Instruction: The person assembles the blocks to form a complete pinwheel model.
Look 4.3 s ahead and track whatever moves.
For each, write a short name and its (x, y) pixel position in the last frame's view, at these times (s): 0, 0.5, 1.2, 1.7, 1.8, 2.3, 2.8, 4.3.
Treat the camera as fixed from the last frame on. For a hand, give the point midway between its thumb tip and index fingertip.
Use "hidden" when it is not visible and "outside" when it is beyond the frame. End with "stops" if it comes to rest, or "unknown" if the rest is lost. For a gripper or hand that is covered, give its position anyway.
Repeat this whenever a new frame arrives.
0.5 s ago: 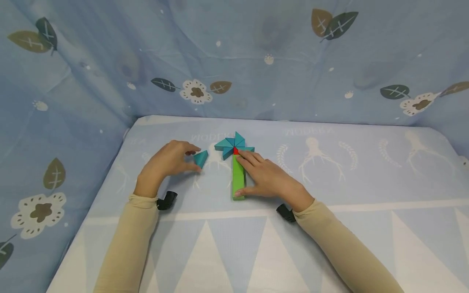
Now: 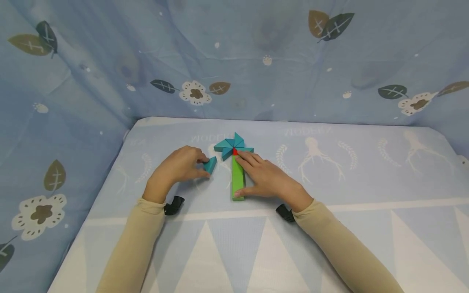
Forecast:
teal triangular block: (210, 165) (214, 168) (216, 169) (221, 169) (223, 169) (227, 167) (230, 163) (231, 162)
left hand: (206, 170) (208, 171) (210, 168) (215, 170) (217, 169) (222, 171) (226, 168) (228, 167)

